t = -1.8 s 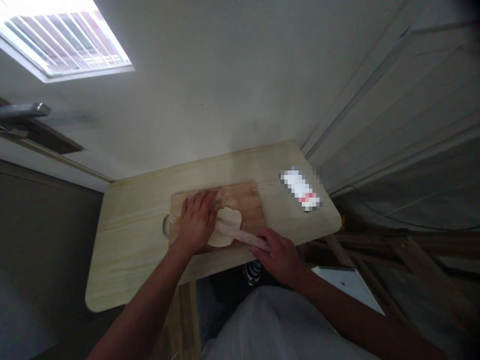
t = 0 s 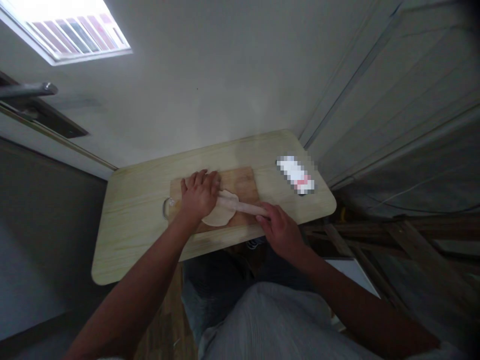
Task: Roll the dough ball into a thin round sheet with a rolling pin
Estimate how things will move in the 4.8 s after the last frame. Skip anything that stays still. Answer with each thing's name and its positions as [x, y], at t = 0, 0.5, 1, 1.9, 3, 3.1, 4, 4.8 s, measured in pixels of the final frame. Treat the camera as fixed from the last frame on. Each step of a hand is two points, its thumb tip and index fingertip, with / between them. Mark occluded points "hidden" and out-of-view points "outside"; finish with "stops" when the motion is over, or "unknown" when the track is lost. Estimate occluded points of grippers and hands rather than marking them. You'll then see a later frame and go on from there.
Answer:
left hand: [218, 182]/[217, 172] [221, 172]/[220, 164] [221, 174]/[219, 166] [216, 199]/[213, 186] [219, 196]/[213, 181] [216, 205]/[207, 187] [218, 190]/[214, 180] [221, 185]/[217, 176]
right hand: [259, 216]/[261, 204] [263, 200]/[263, 197] [264, 200]/[264, 195] [263, 226]/[266, 217] [263, 217]/[263, 209] [261, 224]/[262, 213] [260, 205]/[259, 200] [263, 197]/[263, 198]

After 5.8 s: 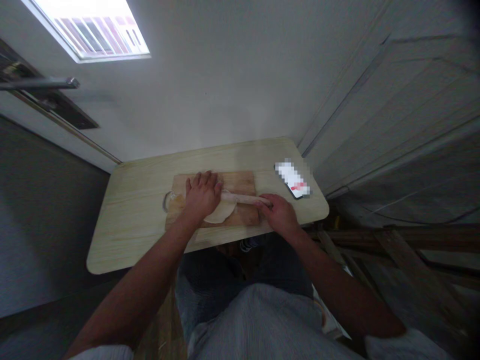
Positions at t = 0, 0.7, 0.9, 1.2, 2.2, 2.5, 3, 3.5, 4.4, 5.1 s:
wooden rolling pin: [238, 198] [234, 224] [228, 226] [243, 215] [253, 201] [250, 204] [251, 208] [254, 206] [252, 206] [252, 215]
left hand: [221, 184]/[218, 176] [210, 222]/[203, 203] [206, 225]/[196, 204] [204, 221]/[195, 210] [216, 186]/[216, 177] [216, 191]/[221, 188] [227, 178]/[228, 176] [237, 176]/[238, 168] [238, 176]/[240, 168] [237, 184]/[237, 175]
right hand: [256, 203]/[260, 199] [252, 238]/[252, 228] [248, 243]/[250, 238] [259, 234]/[260, 235] [269, 225]/[271, 231] [267, 225]/[267, 226] [265, 225]/[265, 223] [269, 216]/[273, 214] [268, 219]/[276, 223] [268, 229]/[275, 236]

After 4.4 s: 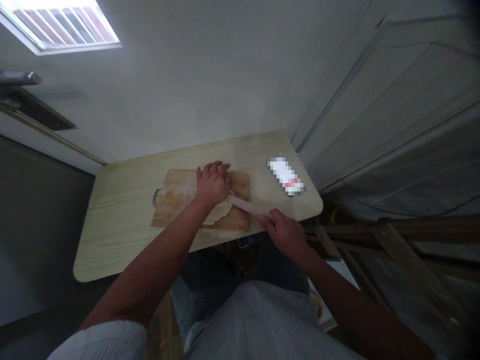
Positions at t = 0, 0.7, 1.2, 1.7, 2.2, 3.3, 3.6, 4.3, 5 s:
wooden rolling pin: [245, 205] [244, 215] [251, 205] [251, 205] [245, 215] [259, 206] [251, 208] [250, 208] [248, 205]
left hand: [229, 174]/[231, 167] [228, 183]/[228, 174] [239, 171]/[239, 162] [234, 175]/[235, 166] [224, 198]/[223, 184] [217, 222]/[203, 199] [207, 226]/[200, 200] [201, 222]/[197, 200] [214, 222]/[208, 193]
right hand: [261, 218]/[269, 221] [260, 228]/[268, 235] [273, 211]/[274, 218] [270, 209]/[273, 214] [261, 223]/[268, 224] [271, 224]/[281, 232] [265, 227]/[276, 234] stops

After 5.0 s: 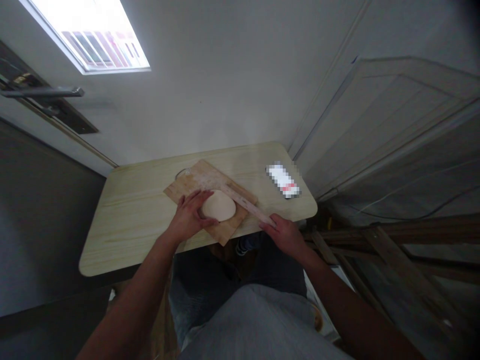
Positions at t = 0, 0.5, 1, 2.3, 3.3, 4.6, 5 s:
wooden rolling pin: [248, 206] [250, 207] [252, 212] [255, 214] [257, 209] [255, 214] [262, 207]
left hand: [216, 221]/[213, 194] [218, 217]/[216, 191] [242, 181]/[242, 176] [242, 186]/[243, 178] [242, 184]/[243, 175] [234, 197]/[229, 183] [237, 230]/[233, 206]
right hand: [262, 224]/[273, 230] [263, 226]/[273, 232] [268, 224]/[277, 234] [276, 223]/[280, 237] [281, 215]/[283, 220] [268, 230]/[278, 235] [275, 227]/[284, 235]

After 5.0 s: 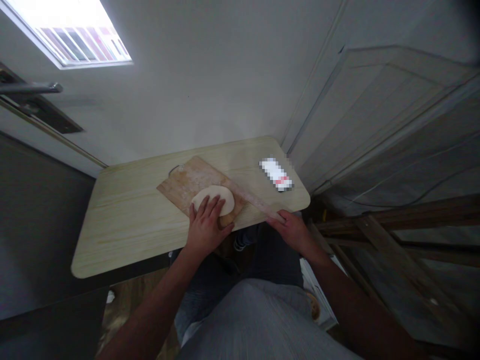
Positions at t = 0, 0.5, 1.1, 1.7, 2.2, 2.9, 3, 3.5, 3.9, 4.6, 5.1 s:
wooden rolling pin: [255, 201] [239, 212] [235, 216] [239, 212] [238, 220] [241, 220] [242, 217] [245, 212] [244, 212] [234, 230] [231, 220]
flattened pale dough: [214, 201] [208, 205] stops
left hand: [231, 225]/[227, 202] [213, 234]/[216, 214] [221, 184]/[221, 178] [228, 176]/[228, 171] [225, 186]/[225, 178] [235, 180]/[234, 170] [237, 176]/[235, 168] [239, 172]/[237, 167] [242, 169]/[239, 163] [214, 205]/[216, 189] [199, 200]/[199, 188]
right hand: [268, 219]/[278, 227] [254, 225]/[265, 231] [251, 228]/[261, 237] [258, 218]/[263, 228] [257, 232]/[260, 242] [259, 232]/[260, 235] [261, 228]/[262, 232] [268, 219]/[268, 230] [263, 225]/[264, 232] [247, 248]/[252, 247] [248, 235]/[251, 234]

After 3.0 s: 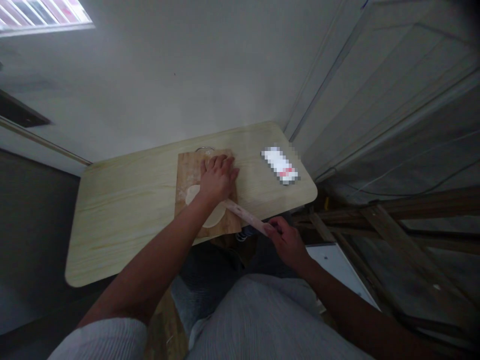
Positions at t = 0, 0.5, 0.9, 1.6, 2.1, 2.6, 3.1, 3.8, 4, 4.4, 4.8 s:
wooden rolling pin: [245, 215] [247, 209] [247, 209] [237, 230] [233, 220] [230, 206] [231, 203] [231, 193] [232, 197] [234, 202] [234, 194]
left hand: [237, 170]/[235, 160] [240, 165]/[237, 159] [242, 161]/[238, 155] [214, 204]/[215, 186] [197, 200]/[195, 186] [207, 177]/[203, 167] [212, 172]/[210, 162] [213, 160]/[211, 156] [212, 165]/[210, 159] [212, 172]/[212, 165] [214, 157]/[212, 155]
right hand: [266, 226]/[267, 229] [273, 216]/[274, 227] [268, 222]/[268, 229] [252, 248]/[257, 246] [252, 235]/[256, 233] [246, 217]/[251, 214] [252, 207]/[257, 207] [255, 189]/[259, 196] [254, 197]/[259, 202] [254, 211]/[260, 207] [259, 200]/[261, 198]

